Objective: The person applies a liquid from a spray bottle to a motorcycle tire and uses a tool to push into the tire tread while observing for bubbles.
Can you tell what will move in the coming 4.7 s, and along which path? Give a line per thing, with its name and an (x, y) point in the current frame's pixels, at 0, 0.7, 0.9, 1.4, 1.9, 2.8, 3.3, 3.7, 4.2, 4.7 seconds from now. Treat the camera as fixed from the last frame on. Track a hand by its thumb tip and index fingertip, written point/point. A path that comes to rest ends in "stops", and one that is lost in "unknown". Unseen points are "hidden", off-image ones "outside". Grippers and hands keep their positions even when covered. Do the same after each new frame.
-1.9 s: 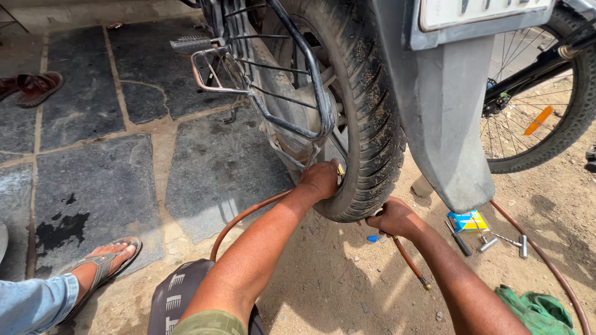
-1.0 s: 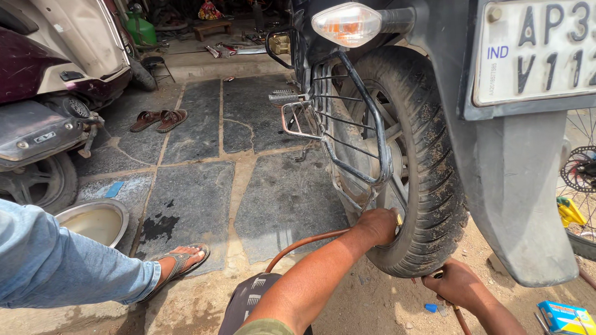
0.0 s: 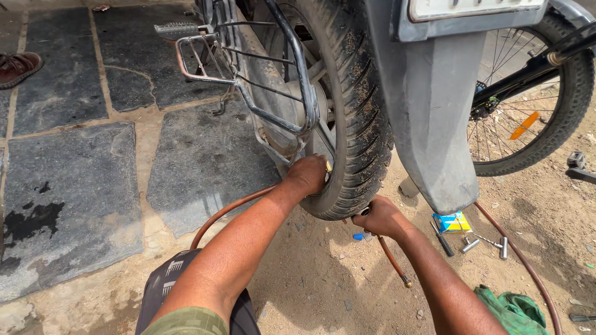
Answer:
reddish-brown air hose with brass chuck: (220, 213) (218, 216) (218, 213) (217, 214) (219, 215) (219, 218) (222, 214) (206, 225) (228, 224) (266, 285)
tire pressure gauge with orange tube: (383, 244) (382, 241) (382, 239) (382, 239) (382, 238) (378, 243) (382, 241) (397, 252) (508, 299) (508, 297)
left hand: (320, 177)/(321, 166) (314, 179)/(316, 165) (315, 179)/(316, 164) (314, 180)/(316, 163) (314, 180)/(316, 163) (317, 180)/(318, 163) (317, 181)/(319, 165) (299, 185)/(297, 184) (311, 238)/(318, 230) (384, 255)/(401, 245)
right hand: (355, 218)/(353, 212) (353, 219)/(353, 214) (354, 218)/(353, 212) (353, 219)/(353, 209) (353, 219)/(354, 209) (355, 219)/(357, 209) (357, 222)/(359, 215) (362, 235)/(361, 221) (510, 270)/(507, 280) (522, 284)/(514, 289)

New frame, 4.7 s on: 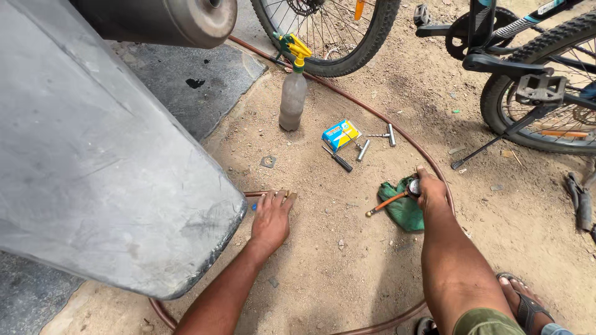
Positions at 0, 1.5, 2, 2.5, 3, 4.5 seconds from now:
reddish-brown air hose with brass chuck: (164, 315) (199, 319) stops
tire pressure gauge with orange tube: (400, 195) (350, 168) stops
clear spray bottle with yellow-green trigger: (294, 89) (275, 87) (322, 195) (367, 260) (373, 256) (334, 254)
left hand: (279, 215)/(293, 195) (159, 284)/(155, 273) (177, 257)/(177, 244) (190, 252)/(193, 243) (159, 251)/(159, 246) (169, 280)/(178, 271)
right hand: (420, 165)/(415, 172) (279, 68)/(290, 63) (346, 124)/(356, 121) (411, 187)/(419, 185) (426, 200)/(416, 212) (345, 223)/(347, 201)

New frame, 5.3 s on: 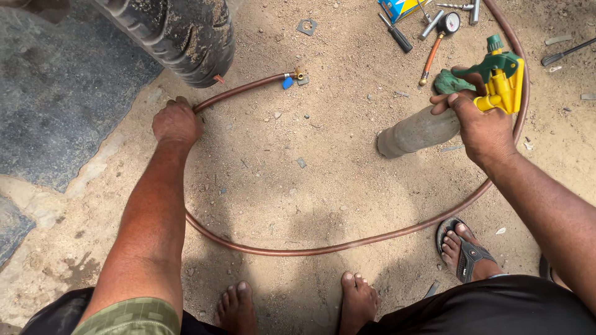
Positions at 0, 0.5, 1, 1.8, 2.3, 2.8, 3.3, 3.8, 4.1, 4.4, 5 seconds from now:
reddish-brown air hose with brass chuck: (251, 250) (221, 251) (205, 301) stops
clear spray bottle with yellow-green trigger: (438, 121) (438, 119) (429, 126) (424, 124) (412, 126) (324, 160) (333, 147) (334, 151) (305, 156) (293, 89) (316, 161)
left hand: (194, 119)/(178, 107) (136, 140)/(127, 130) (181, 145)/(183, 145) (234, 186)/(234, 183) (161, 157)/(153, 142) (159, 117)/(159, 108) (178, 166)/(174, 165) (168, 149)/(163, 143) (162, 174)/(164, 174) (415, 191)/(425, 173) outside
right hand: (454, 98)/(455, 74) (453, 96)/(455, 73) (443, 103)/(437, 93) (439, 96)/(435, 98) (428, 77)/(423, 107) (311, 129)/(312, 103) (334, 102)/(336, 93) (329, 107)/(334, 99) (297, 107)/(301, 105) (283, 125)/(288, 128) (300, 131)/(300, 119)

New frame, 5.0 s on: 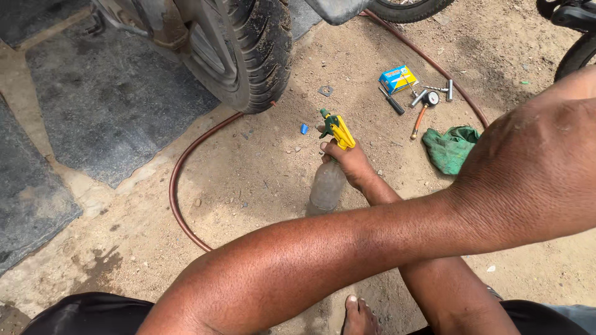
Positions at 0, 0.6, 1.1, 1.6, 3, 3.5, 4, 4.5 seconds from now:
reddish-brown air hose with brass chuck: (182, 223) (182, 223) (249, 264) (255, 278) (285, 279) stops
clear spray bottle with yellow-green trigger: (331, 173) (314, 187) (315, 183) (308, 186) (323, 179) (320, 183) (318, 180) (322, 177)
motorcycle rear wheel with black tire: (237, 51) (237, 51) (237, 51) (237, 51) (314, 19) (341, 12) stops
left hand: outside (261, 237)/(268, 223) (189, 149)/(192, 142) (195, 150)/(192, 148) (239, 87)/(246, 56) (239, 66)/(243, 28) (235, 54)/(234, 8) (226, 45)/outside
right hand: (321, 148)/(321, 141) (301, 158)/(309, 155) (305, 155)/(307, 149) (294, 165)/(302, 163) (305, 143)/(310, 138) (297, 151)/(305, 146) (296, 150)/(306, 149) (311, 135)/(314, 140)

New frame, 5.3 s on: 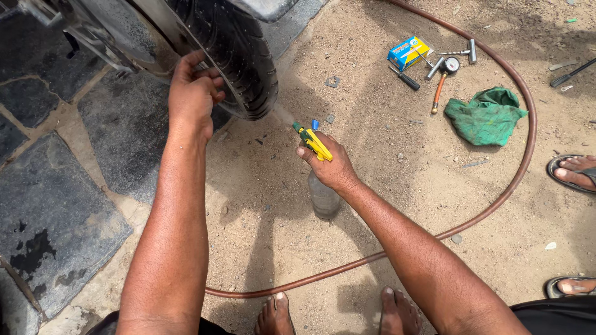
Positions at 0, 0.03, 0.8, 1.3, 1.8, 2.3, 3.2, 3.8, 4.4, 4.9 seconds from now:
clear spray bottle with yellow-green trigger: (321, 181) (322, 181) (320, 181) (321, 182) (322, 179) (333, 161) (329, 160) (326, 173) (327, 171) (333, 164)
motorcycle rear wheel with black tire: (223, 54) (225, 54) (227, 55) (231, 58) (232, 58) (229, 53) (226, 54) (200, 43) (202, 38) (210, 47)
left hand: (211, 87)/(205, 51) (212, 87)/(205, 51) (195, 76)/(175, 31) (212, 93)/(207, 61) (204, 80)/(190, 43) (201, 75)/(187, 36) (223, 87)/(220, 67) (206, 86)/(196, 61) (196, 82)/(178, 47) (215, 94)/(198, 66)
right hand: (296, 149)/(304, 143) (296, 149)/(305, 145) (292, 148)/(306, 143) (293, 148)/(306, 143) (295, 146)/(306, 143) (307, 132)/(313, 127) (301, 136)/(309, 134) (297, 148)/(304, 144) (294, 148)/(305, 146) (302, 137)/(311, 139)

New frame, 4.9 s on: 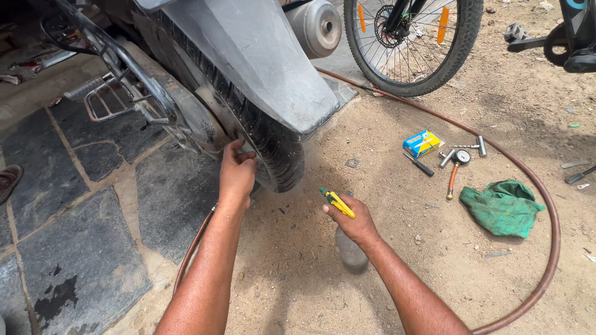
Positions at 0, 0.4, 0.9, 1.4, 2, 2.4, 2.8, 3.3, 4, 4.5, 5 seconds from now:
motorcycle rear wheel with black tire: (253, 128) (262, 137) (261, 136) (263, 127) (261, 130) (267, 132) (270, 138) (268, 140) (268, 133) stops
left hand: (251, 165)/(242, 141) (262, 170)/(256, 147) (251, 165)/(244, 143) (251, 156)/(241, 129) (258, 168)/(249, 143) (257, 162)/(250, 138) (254, 160)/(246, 135) (251, 164)/(245, 137) (261, 167)/(256, 142) (249, 159)/(241, 132) (255, 162)/(247, 134)
right hand: (321, 207)/(329, 209) (323, 204)/(333, 205) (322, 204)/(334, 210) (314, 213)/(326, 208) (312, 213)/(326, 212) (322, 203)/(332, 204) (323, 201)/(332, 204) (324, 199)/(331, 199) (313, 209)/(328, 213) stops

